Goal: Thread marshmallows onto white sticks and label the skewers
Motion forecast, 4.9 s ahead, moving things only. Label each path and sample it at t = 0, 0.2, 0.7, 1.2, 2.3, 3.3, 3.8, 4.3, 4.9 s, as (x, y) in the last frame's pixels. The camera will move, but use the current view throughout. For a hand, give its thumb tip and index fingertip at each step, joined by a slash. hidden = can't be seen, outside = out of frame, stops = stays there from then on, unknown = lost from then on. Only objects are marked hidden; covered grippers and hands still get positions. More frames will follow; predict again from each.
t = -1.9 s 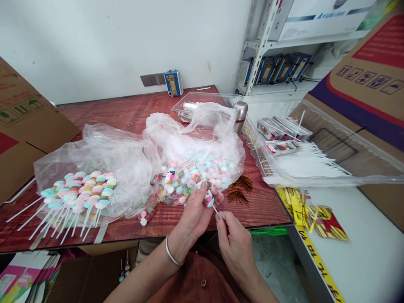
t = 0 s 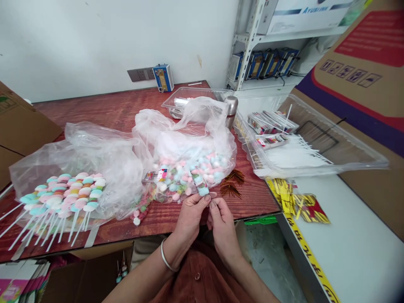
blue marshmallow skewer: (200, 183) (202, 187) (193, 182) (193, 182) (216, 187) (200, 233) (206, 200) (119, 237) hidden
clear printed candy sleeve: (200, 183) (202, 187) (193, 182) (193, 182) (218, 186) (200, 236) (205, 198) (119, 237) hidden
gold twist tie: hidden hidden hidden (230, 186) (202, 195) (205, 204) (214, 221) hidden hidden
left hand: (211, 195)/(215, 195) (210, 204)/(215, 203) (199, 193)/(199, 194) (189, 194)/(191, 198) (199, 197)/(205, 196) (202, 203)/(210, 216) (202, 207)/(218, 207) (118, 249)/(122, 234) (164, 206)/(175, 210)

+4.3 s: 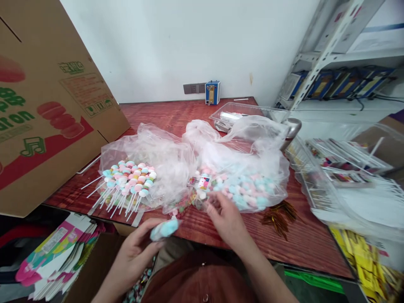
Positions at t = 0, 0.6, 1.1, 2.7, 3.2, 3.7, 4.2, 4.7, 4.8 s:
pink, white and yellow marshmallow skewer: hidden hidden hidden hidden (132, 187) (207, 194) (278, 231) (279, 236) (280, 235)
clear printed candy sleeve: hidden (206, 179) (230, 184) (220, 196) (213, 194) (223, 198) (233, 201) (234, 205) (235, 205)
left hand: (163, 241)/(167, 227) (209, 216)/(216, 224) (227, 182)/(227, 178) (227, 190)/(225, 196) (219, 187)/(225, 187) unknown
right hand: (208, 203)/(205, 199) (214, 180)/(211, 186) (239, 186)/(235, 187) unknown

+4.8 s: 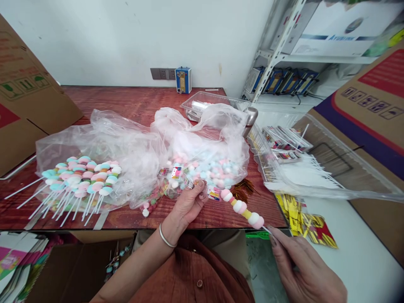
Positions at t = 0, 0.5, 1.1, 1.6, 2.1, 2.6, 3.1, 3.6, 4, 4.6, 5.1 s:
pink, white and yellow marshmallow skewer: (240, 207) (241, 207) (239, 211) (221, 210) (215, 206) (213, 203) (210, 196) (209, 181) (217, 182) (216, 182) (212, 183)
clear printed candy sleeve: (204, 189) (204, 188) (205, 188) (202, 188) (202, 189) (208, 192) (208, 190) (209, 181) (217, 182) (216, 182) (212, 183)
left hand: (204, 182)/(201, 185) (204, 182)/(202, 182) (208, 184)/(204, 185) (209, 183)/(210, 183) (209, 179)/(211, 182) (208, 178)/(217, 183) (217, 184)/(220, 186) (223, 192)/(229, 194) (221, 196)/(229, 195) (224, 201)/(230, 204) (223, 202)/(224, 203)
right hand: (273, 244)/(268, 227) (275, 241)/(273, 228) (276, 246)/(275, 233) (249, 239)/(240, 240) (231, 237)/(226, 234) (224, 218)/(219, 231) (221, 218)/(219, 225) (221, 214)/(213, 207) (224, 209)/(216, 206) (226, 204)/(222, 212) (223, 206)/(218, 215)

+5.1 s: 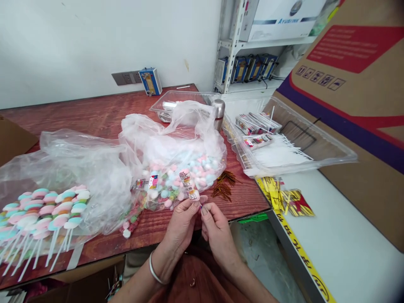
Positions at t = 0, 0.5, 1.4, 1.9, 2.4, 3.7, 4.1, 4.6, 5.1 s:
pink, white and yellow marshmallow skewer: (189, 185) (180, 181) (184, 181) (187, 182) (187, 181) (202, 176) (213, 178) (205, 180) (193, 202)
clear printed candy sleeve: (189, 185) (180, 181) (184, 181) (187, 182) (187, 181) (202, 176) (213, 178) (205, 180) (193, 202)
gold twist tie: hidden hidden (224, 196) hidden hidden (197, 191) (199, 192) (203, 200) hidden
left hand: (202, 202)/(206, 202) (190, 197)/(190, 195) (187, 196)/(189, 196) (194, 200)/(195, 201) (192, 197)/(193, 200) (201, 190)/(200, 196) (198, 197)/(204, 188) (203, 199)/(207, 188) (195, 200)/(208, 202)
right hand: (203, 207)/(202, 216) (226, 193)/(224, 194) (229, 188)/(224, 187) (229, 195)/(219, 191) (223, 193)/(219, 195) (201, 192)/(203, 194) (205, 194)/(203, 200) (207, 198)/(205, 205) (209, 215)/(210, 220)

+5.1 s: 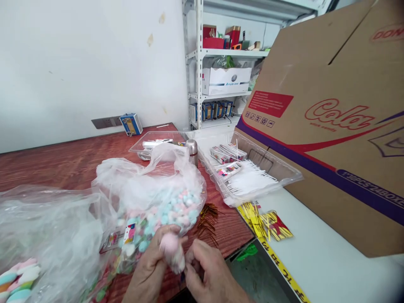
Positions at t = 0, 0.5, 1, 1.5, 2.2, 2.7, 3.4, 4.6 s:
pink, white and yellow marshmallow skewer: (173, 251) (184, 260) hidden hidden hidden hidden hidden hidden
clear printed candy sleeve: (173, 251) (184, 260) hidden hidden hidden hidden hidden hidden
clear printed candy sleeve: hidden hidden hidden hidden (124, 231) (139, 214) (156, 229) (153, 234)
left hand: (174, 248)/(189, 248) (174, 268)/(185, 243) unknown
right hand: (191, 264)/(191, 271) (183, 264)/(185, 269) (196, 234)/(195, 238) (213, 216)/(215, 214) (131, 229)/(132, 226) (144, 215)/(144, 220) (160, 229)/(167, 235) (163, 241)/(159, 236)

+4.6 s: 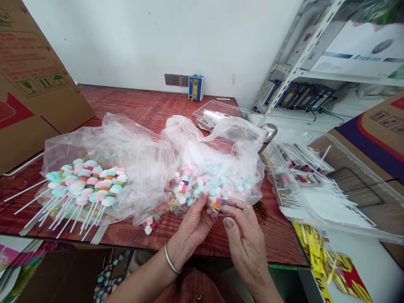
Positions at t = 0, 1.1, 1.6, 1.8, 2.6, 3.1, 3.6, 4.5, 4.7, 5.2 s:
pastel and orange marshmallow skewer: hidden (104, 188) (127, 184) (255, 220) (248, 237) (229, 235) (227, 234) (221, 222) (225, 216) (223, 204)
clear printed candy sleeve: (210, 202) (206, 207) (205, 203) (205, 201) (210, 207) (210, 206) (211, 209) (219, 218) (225, 216) (223, 204)
right hand: (228, 217)/(220, 208) (96, 208)/(101, 214) (151, 213)/(151, 215) (285, 269)/(269, 247) (282, 284)/(271, 263) (254, 264)/(241, 275) (242, 270)/(237, 270) (234, 251)/(230, 252) (240, 240)/(228, 236) (234, 235)/(226, 232)

